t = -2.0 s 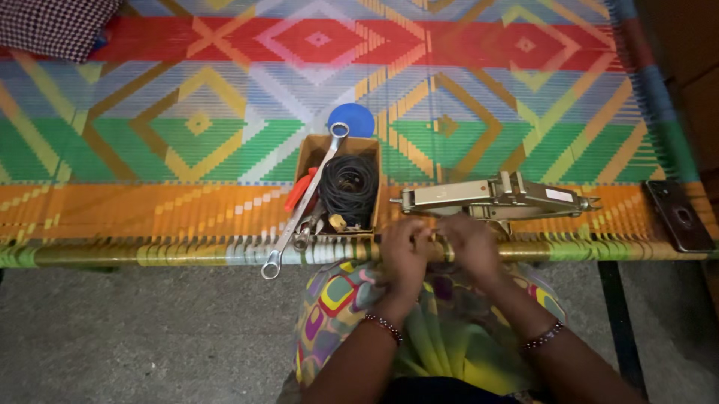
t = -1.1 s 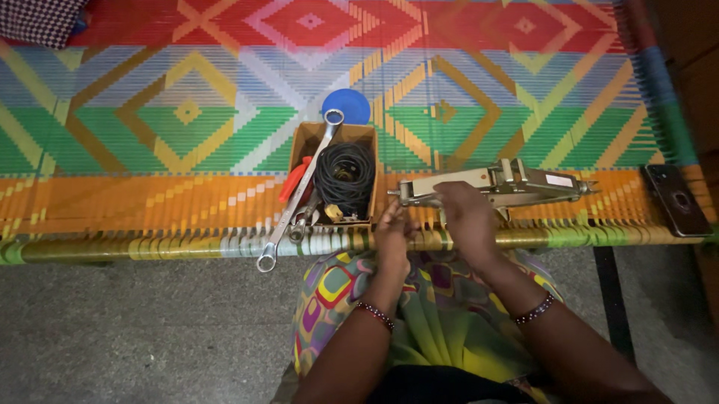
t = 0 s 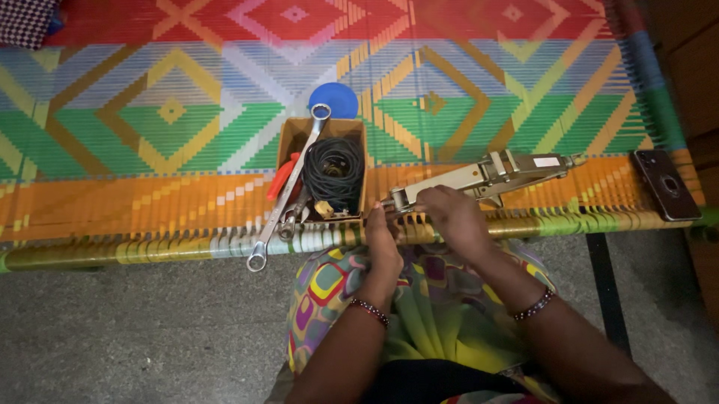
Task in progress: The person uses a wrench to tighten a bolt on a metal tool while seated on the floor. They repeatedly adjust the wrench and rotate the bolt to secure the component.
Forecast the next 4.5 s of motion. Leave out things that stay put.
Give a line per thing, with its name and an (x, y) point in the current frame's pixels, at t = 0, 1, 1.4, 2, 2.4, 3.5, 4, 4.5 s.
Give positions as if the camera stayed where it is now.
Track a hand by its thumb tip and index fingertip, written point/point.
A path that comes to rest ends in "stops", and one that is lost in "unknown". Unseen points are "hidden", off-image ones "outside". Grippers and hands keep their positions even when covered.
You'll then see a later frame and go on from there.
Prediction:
right hand: (422, 207)/(420, 198) (441, 227)/(438, 221) (448, 215)/(452, 213) (439, 214)/(443, 212) (440, 215)/(446, 211) (442, 215)/(447, 213) (439, 212)/(443, 208) (436, 212)/(442, 208)

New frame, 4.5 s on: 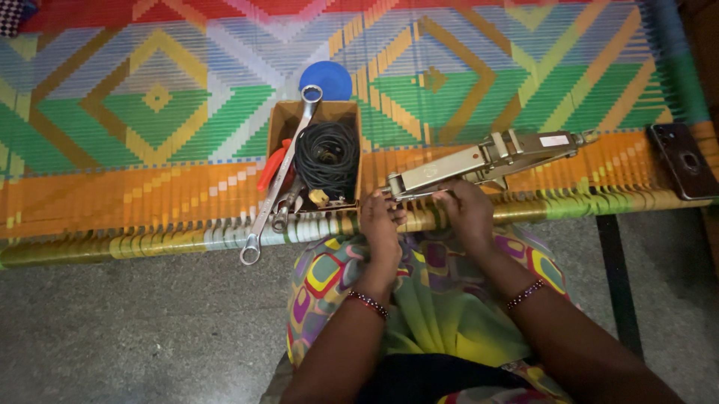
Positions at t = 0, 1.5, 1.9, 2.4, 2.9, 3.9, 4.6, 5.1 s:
small flat metal wrench: (421, 196) (419, 189) (422, 186) (440, 192) (474, 187) (406, 174) (401, 177) hidden
left hand: (377, 194)/(384, 193) (389, 190)/(390, 186) (387, 188)/(389, 186) (389, 187)/(391, 185) (389, 190)/(380, 176) (385, 187)/(391, 192) (387, 190)/(394, 178) (387, 190)/(396, 184)
right hand: (438, 194)/(444, 190) (434, 190)/(441, 186) (449, 192)/(453, 184) (458, 193)/(467, 183) (491, 186)/(501, 178) (422, 166)/(412, 161) (401, 175)/(399, 170) (385, 190)/(394, 180)

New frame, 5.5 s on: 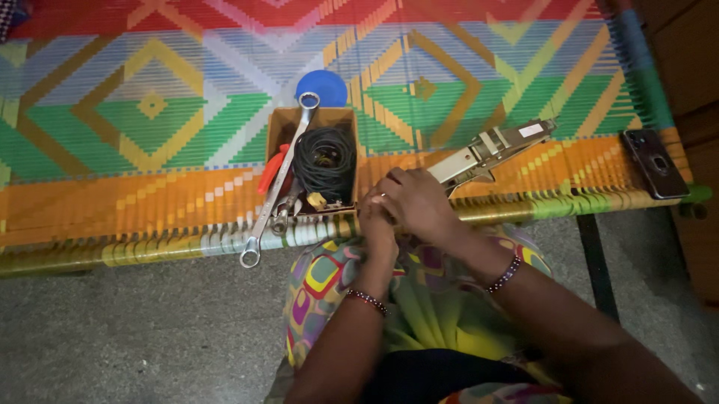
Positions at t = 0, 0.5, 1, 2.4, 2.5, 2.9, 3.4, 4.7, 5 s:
right hand: (378, 201)/(384, 191) (381, 209)/(382, 198) (385, 206)/(381, 195) (397, 167)/(405, 164) (396, 168)/(404, 164) (392, 172)/(402, 164) (390, 179)/(395, 162) (403, 173)/(397, 145) (407, 166)/(404, 140)

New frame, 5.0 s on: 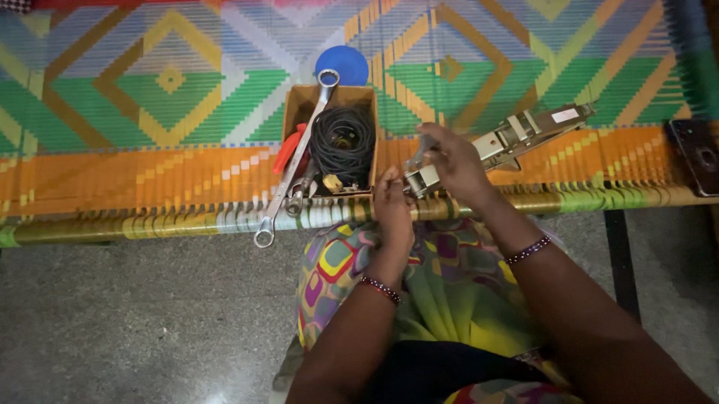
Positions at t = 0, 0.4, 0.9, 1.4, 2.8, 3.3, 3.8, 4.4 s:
metal scissor jack: (498, 146) (497, 146) (496, 148) (495, 148) (495, 148) (485, 153) (492, 149) (493, 150)
small flat metal wrench: (419, 153) (418, 155) (418, 156) (412, 160) hidden (403, 167) (402, 171) (395, 165)
right hand: (425, 151)/(423, 123) (427, 153)/(416, 131) (427, 155)/(417, 134) (417, 163)/(404, 138) (410, 171)/(398, 152) (491, 112)/(488, 86) (506, 100)/(496, 126) (506, 101)/(497, 125)

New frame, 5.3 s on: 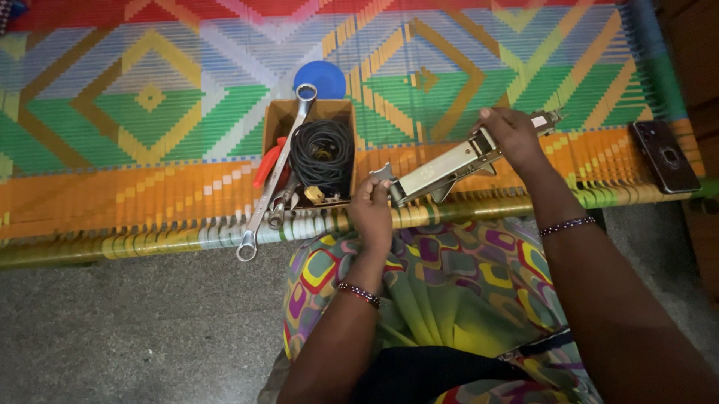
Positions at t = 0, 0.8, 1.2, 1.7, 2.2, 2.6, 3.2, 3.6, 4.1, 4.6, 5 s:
small flat metal wrench: (382, 176) (389, 187) (368, 181) (388, 190) (384, 183) (381, 183) (374, 183) (395, 185) (366, 177) (373, 182) (366, 181)
left hand: (384, 183)/(382, 185) (389, 182)/(386, 176) (379, 177)/(384, 175) (393, 183)/(390, 172) (394, 179)/(393, 169) (393, 178)/(394, 173) (387, 180)/(387, 174) (397, 186)/(401, 181) (378, 179)/(381, 173) (382, 183)/(383, 177) (378, 185)/(382, 181)
right hand: (484, 112)/(477, 130) (500, 132)/(489, 134) (501, 127)/(489, 132) (502, 123)/(489, 128) (501, 123)/(489, 127) (501, 122)/(489, 126) (503, 124)/(490, 127) (501, 123)/(488, 127) (495, 114)/(484, 120) stops

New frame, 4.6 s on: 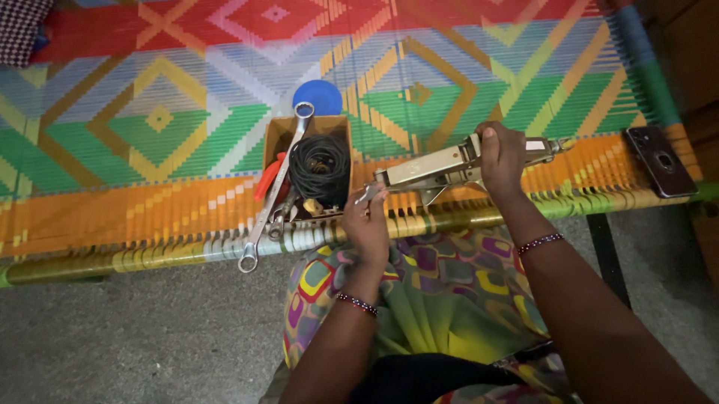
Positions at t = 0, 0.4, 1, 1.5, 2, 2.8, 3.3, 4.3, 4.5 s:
small flat metal wrench: (370, 194) (364, 193) (377, 191) (379, 195) (362, 191) (359, 193) stops

